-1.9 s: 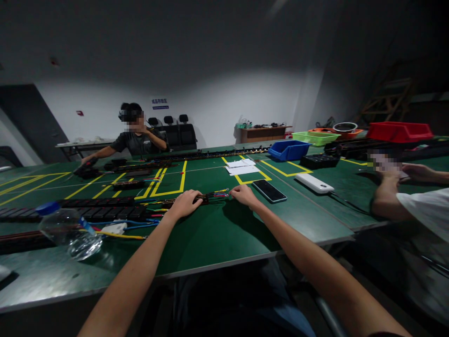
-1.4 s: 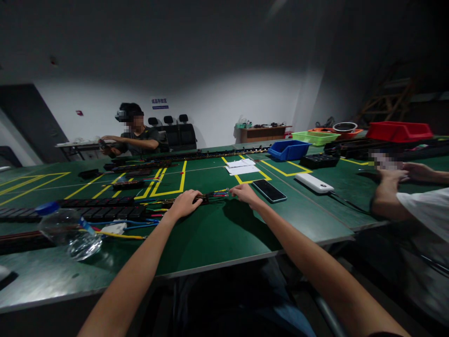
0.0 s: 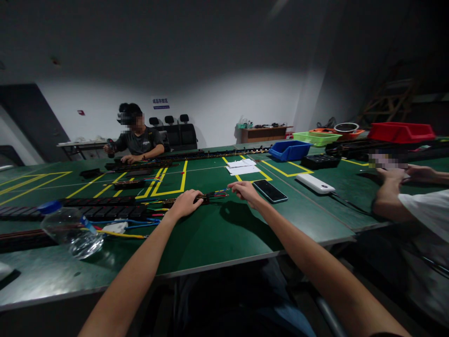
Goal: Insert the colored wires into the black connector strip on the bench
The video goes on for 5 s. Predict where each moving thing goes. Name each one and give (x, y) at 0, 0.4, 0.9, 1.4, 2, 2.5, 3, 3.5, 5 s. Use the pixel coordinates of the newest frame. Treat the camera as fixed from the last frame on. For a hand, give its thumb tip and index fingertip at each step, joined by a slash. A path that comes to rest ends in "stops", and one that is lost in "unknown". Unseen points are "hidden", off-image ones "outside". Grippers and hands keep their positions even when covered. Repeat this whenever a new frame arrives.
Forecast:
right hand: (232, 189)/(228, 188) (231, 195)/(232, 200) (233, 190)/(228, 191) (232, 192)/(230, 194) (231, 194)/(227, 194) (230, 196)/(229, 198) (232, 197)/(228, 198) (234, 194)/(231, 195) (230, 188)/(231, 192)

